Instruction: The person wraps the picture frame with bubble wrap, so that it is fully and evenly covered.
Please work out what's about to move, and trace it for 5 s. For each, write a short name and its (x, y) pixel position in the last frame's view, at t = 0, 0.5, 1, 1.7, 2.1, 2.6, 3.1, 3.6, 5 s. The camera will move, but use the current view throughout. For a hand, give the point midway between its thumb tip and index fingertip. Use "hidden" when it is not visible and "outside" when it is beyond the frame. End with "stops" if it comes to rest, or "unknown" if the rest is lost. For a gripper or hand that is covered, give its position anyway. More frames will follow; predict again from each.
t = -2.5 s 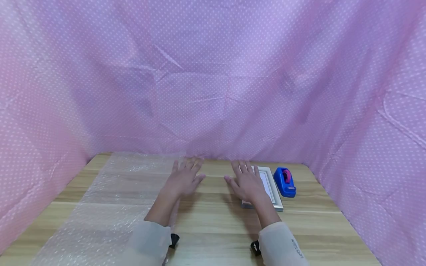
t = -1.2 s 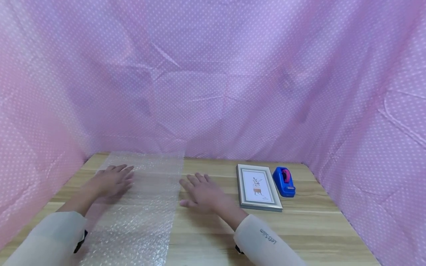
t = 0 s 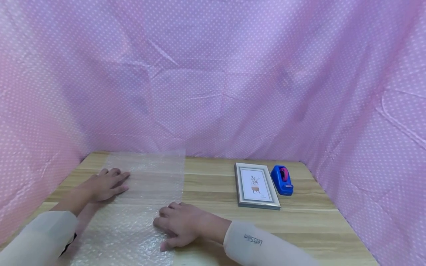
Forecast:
clear bubble wrap sheet: (133, 202) (148, 204) (164, 205) (179, 204) (186, 204) stops
left hand: (124, 182) (139, 184) (154, 183) (169, 183) (175, 184) (173, 184) (169, 187) (165, 191) (157, 199)
right hand: (154, 241) (170, 244) (185, 244) (205, 242) (213, 240) (215, 238) (219, 235) (222, 233) (226, 222)

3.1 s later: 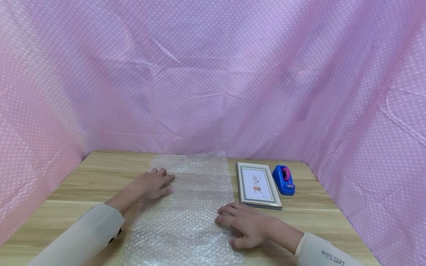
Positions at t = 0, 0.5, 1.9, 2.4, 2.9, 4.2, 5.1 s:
clear bubble wrap sheet: (188, 203) (187, 204) (184, 203) (181, 203) (178, 203) stops
left hand: (171, 185) (166, 189) (159, 197) (151, 202) (146, 204) (125, 190) (127, 190)
right hand: (220, 233) (223, 231) (227, 221) (223, 215) (221, 212) (222, 208) (257, 170)

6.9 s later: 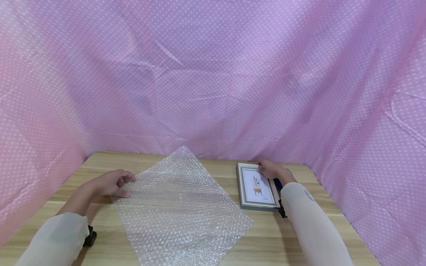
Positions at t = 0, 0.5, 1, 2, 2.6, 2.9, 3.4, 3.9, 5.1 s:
silver picture frame with plant print: (258, 186) (256, 183) (257, 180) (238, 183) (200, 193) (188, 197) (176, 200) (175, 207) (177, 209)
right hand: (257, 169) (258, 164) (262, 156) (239, 153) (205, 161) (194, 165) (185, 171) (183, 178) (187, 187)

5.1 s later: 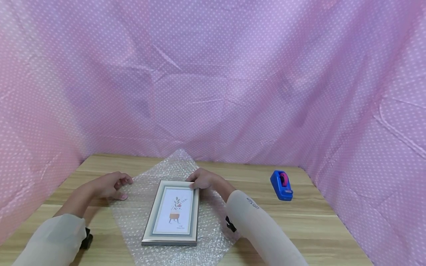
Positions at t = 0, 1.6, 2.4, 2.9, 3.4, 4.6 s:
clear bubble wrap sheet: (175, 208) (175, 208) (177, 208) (179, 209) (185, 210) (186, 212)
left hand: (125, 193) (125, 193) (107, 189) (125, 182) (166, 185) (184, 202)
right hand: (184, 189) (189, 191) (192, 193) stops

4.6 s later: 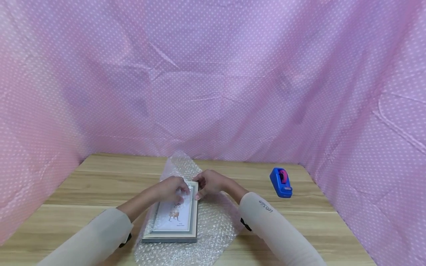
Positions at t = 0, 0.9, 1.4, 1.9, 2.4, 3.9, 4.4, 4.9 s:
clear bubble wrap sheet: (184, 210) (184, 209) (181, 209) (173, 210) (173, 210) (170, 211) (171, 210) (180, 210)
left hand: (183, 200) (183, 200) (183, 199) (177, 197) (175, 192) (171, 197) (164, 206) (173, 207)
right hand: (191, 191) (229, 200) (223, 199) (198, 209) (188, 223) (178, 222) (178, 221) (189, 220)

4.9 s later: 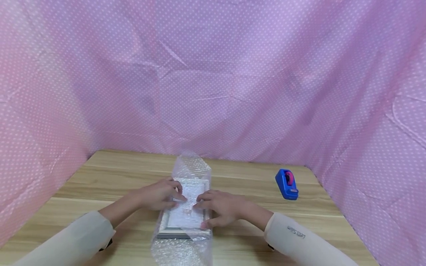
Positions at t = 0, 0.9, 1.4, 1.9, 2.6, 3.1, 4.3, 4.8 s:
clear bubble wrap sheet: (186, 208) (213, 208) stops
silver picture frame with plant print: (187, 207) (213, 207) stops
left hand: (179, 205) (206, 209) (207, 209) (207, 209) (207, 209) (207, 209) (205, 211) (204, 211)
right hand: (195, 219) (222, 211) (231, 173) (228, 176) (221, 165) (225, 175) (227, 199) (216, 204)

